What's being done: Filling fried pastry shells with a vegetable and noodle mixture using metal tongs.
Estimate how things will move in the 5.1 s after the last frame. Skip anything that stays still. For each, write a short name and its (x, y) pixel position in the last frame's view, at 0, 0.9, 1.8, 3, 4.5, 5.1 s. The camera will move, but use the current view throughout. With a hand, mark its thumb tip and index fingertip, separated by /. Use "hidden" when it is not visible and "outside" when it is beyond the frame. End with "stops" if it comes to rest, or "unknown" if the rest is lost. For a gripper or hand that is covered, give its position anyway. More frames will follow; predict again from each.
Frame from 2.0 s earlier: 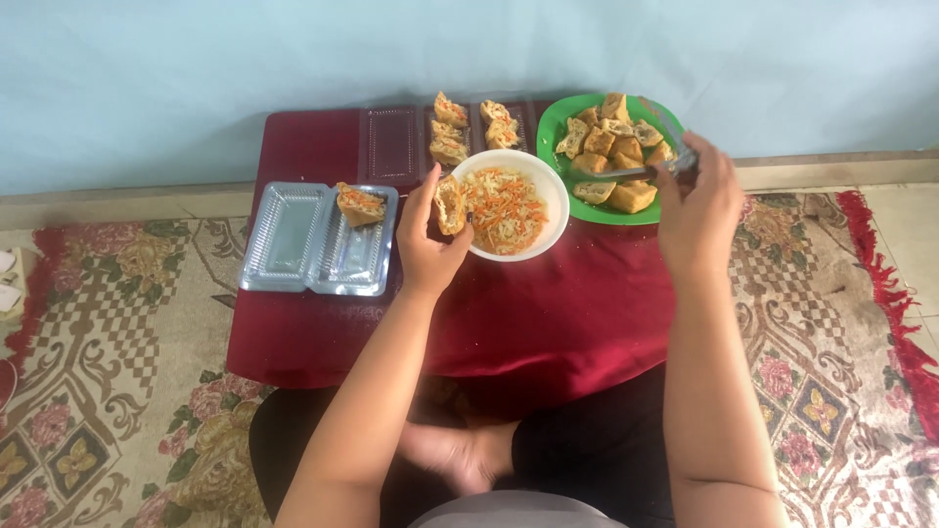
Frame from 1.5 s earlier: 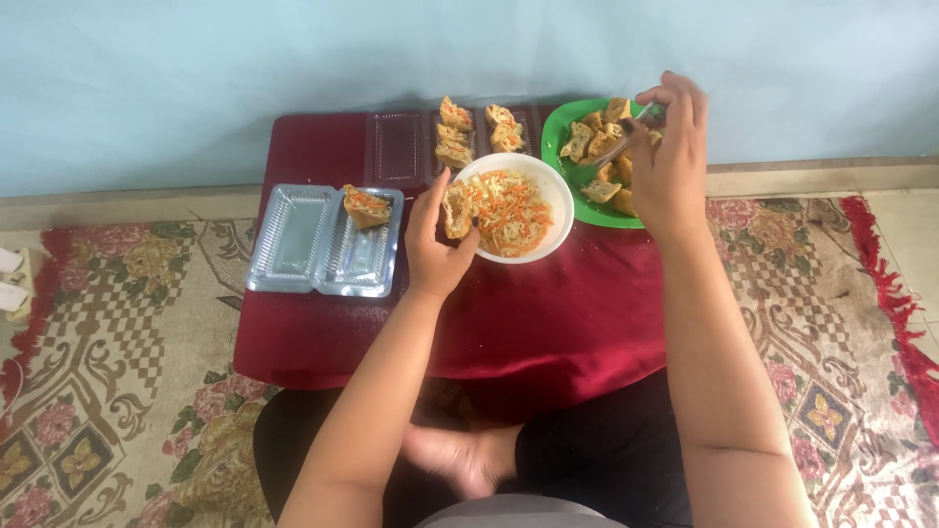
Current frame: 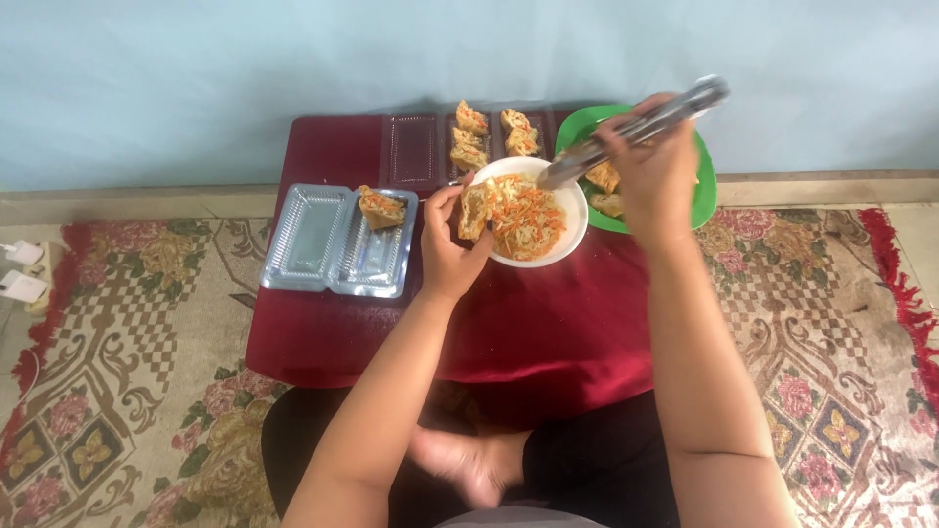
metal tongs: (634, 131) (592, 172) (577, 201) (580, 203) (585, 199) (595, 152)
fried pastry shell: (474, 211) (465, 198) (461, 198) (467, 196) (468, 197) (474, 168)
left hand: (490, 228)/(464, 189) (467, 220)/(436, 164) (460, 208)/(441, 165) (466, 210)/(454, 166) (468, 211)/(453, 169) (476, 188)/(464, 142)
right hand: (589, 131)/(631, 118) (548, 187)/(578, 162) (531, 230)/(552, 197) (540, 212)/(566, 200) (540, 215)/(564, 201) (546, 175)/(576, 151)

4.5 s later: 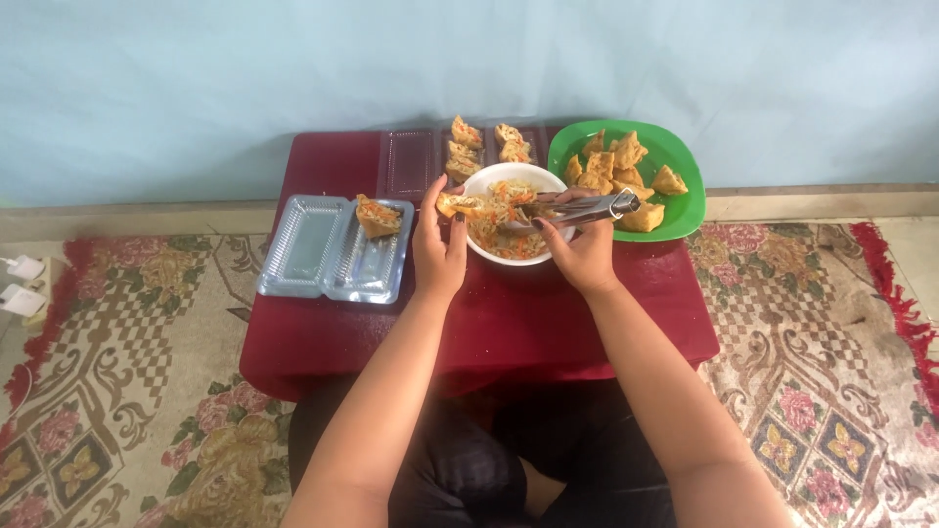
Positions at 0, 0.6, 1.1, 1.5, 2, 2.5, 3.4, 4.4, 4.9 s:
metal tongs: (572, 208) (578, 161) (540, 166) (598, 166) (577, 169) (577, 169) (558, 164) (552, 194) (541, 185)
fried pastry shell: (459, 205) (464, 177) (481, 178) (468, 180) (468, 177) (469, 177) (472, 176) (462, 172) (463, 172)
left hand: (459, 219)/(444, 179) (465, 197)/(455, 153) (481, 191)/(473, 160) (474, 191)/(467, 159) (474, 190)/(466, 155) (471, 192)/(463, 157) (474, 191)/(468, 163) (463, 183)/(454, 159) (465, 183)/(456, 159)
right hand: (528, 223)/(552, 210) (533, 184)/(560, 161) (513, 200)/(519, 178) (564, 206)/(577, 159) (541, 198)/(558, 161) (540, 196)/(558, 161) (512, 192)/(535, 162) (530, 226)/(537, 200) (519, 217)/(524, 189)

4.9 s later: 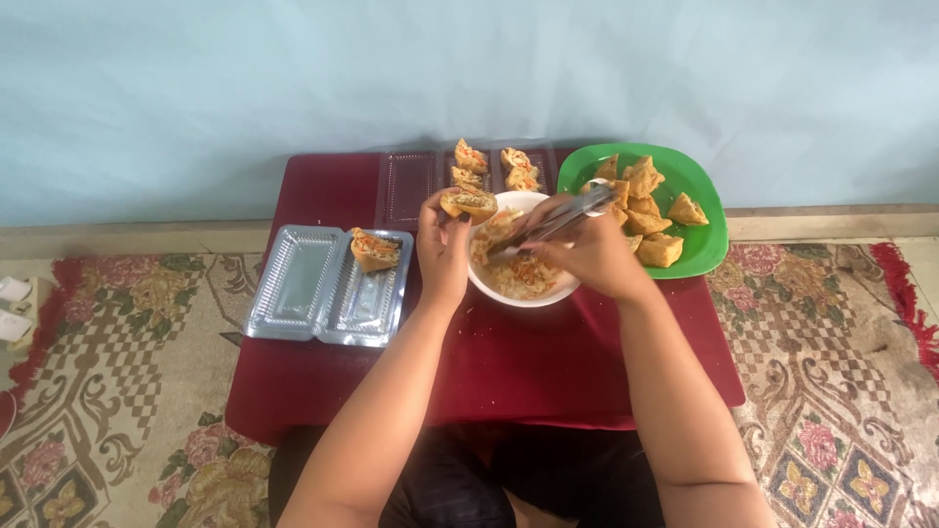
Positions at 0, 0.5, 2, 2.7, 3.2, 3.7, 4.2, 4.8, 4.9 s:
metal tongs: (552, 221) (577, 212) (628, 194) (632, 182) (621, 189) (619, 194) (629, 190) (677, 173) (674, 173)
left hand: (470, 217)/(460, 192) (479, 223)/(468, 196) (488, 226)/(470, 202) (486, 225)/(469, 201) (484, 226)/(470, 202) (490, 230)/(476, 201) stops
right hand: (528, 255)/(534, 225) (553, 252)/(553, 228) (591, 221)/(608, 199) (597, 193)/(621, 177) (583, 204)/(602, 190) (582, 213)/(600, 194) (590, 201)/(611, 188) (638, 162)/(668, 162) (632, 163)/(665, 160)

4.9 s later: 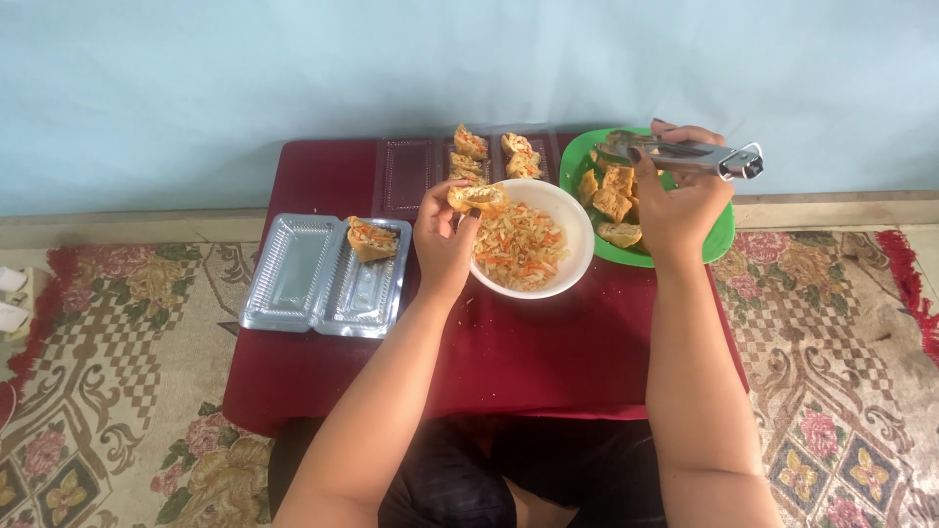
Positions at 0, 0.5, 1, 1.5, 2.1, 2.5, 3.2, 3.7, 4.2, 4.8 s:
metal tongs: (678, 154) (645, 168) (627, 178) (598, 183) (619, 201) (608, 183) (608, 179) (600, 181) (652, 162) (626, 178)
fried pastry shell: (477, 198) (478, 195) (475, 195) (474, 195) (480, 193) (474, 191) (472, 188) (470, 189) (488, 197) (511, 218)
left hand: (482, 220)/(470, 190) (480, 217)/(467, 189) (478, 217)/(466, 187) (479, 215)/(465, 186) (482, 218)/(470, 173) (485, 212)/(472, 171) (486, 207)/(466, 172) (482, 211)/(464, 174) (495, 215)/(476, 180) (513, 228)/(502, 195)
right hand: (634, 144)/(668, 140) (589, 173)/(621, 158) (577, 202)/(606, 169) (556, 205)/(582, 177) (585, 235)/(598, 207) (573, 204)/(596, 181) (569, 190)/(599, 174) (565, 190)/(595, 175) (632, 158)/(662, 156) (589, 190)/(620, 168)

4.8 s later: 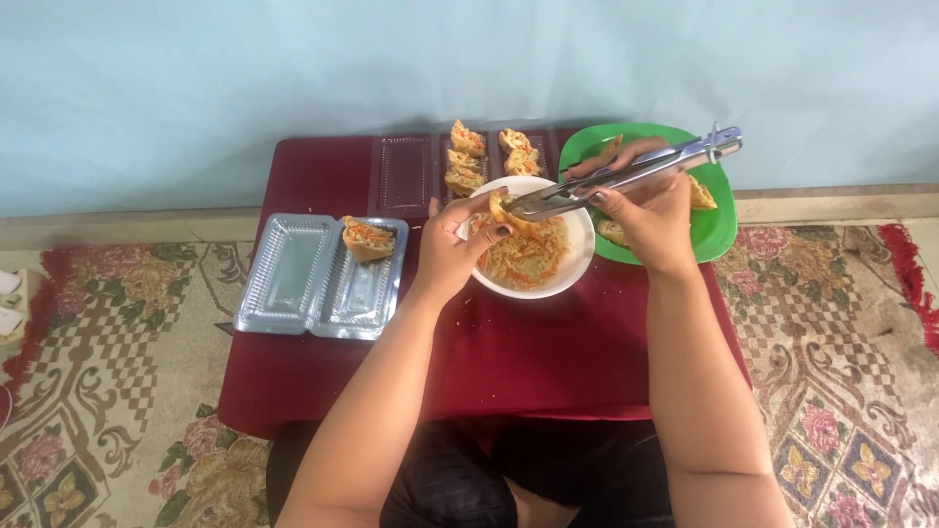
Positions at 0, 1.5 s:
fried pastry shell: (509, 216) (473, 184)
left hand: (510, 226)/(500, 193) (480, 201)/(462, 170)
right hand: (587, 187)/(618, 164) (602, 163)/(636, 148)

